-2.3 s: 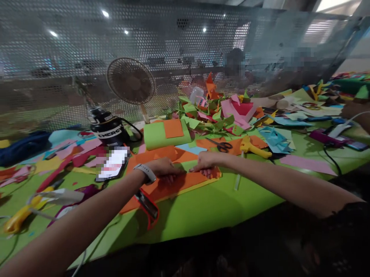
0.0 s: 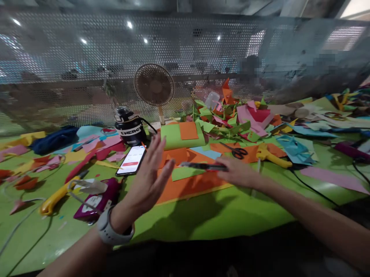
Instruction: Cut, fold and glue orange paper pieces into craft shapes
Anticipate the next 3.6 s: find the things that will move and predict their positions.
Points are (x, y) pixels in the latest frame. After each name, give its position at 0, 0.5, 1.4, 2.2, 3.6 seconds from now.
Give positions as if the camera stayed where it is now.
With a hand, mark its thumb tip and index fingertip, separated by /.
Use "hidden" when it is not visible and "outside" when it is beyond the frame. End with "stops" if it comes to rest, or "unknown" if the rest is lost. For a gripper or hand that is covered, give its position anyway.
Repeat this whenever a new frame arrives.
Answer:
orange-handled scissors: (209, 167) (226, 166) (217, 169) (211, 172) (203, 175)
left hand: (174, 163)/(169, 138) (192, 200)/(191, 173) (193, 202)/(189, 172) (195, 203)/(189, 174) (185, 209)/(178, 176)
right hand: (217, 175)/(213, 172) (228, 169)/(226, 167) (222, 171)/(217, 166) (219, 174)/(212, 170) (208, 178)/(203, 172)

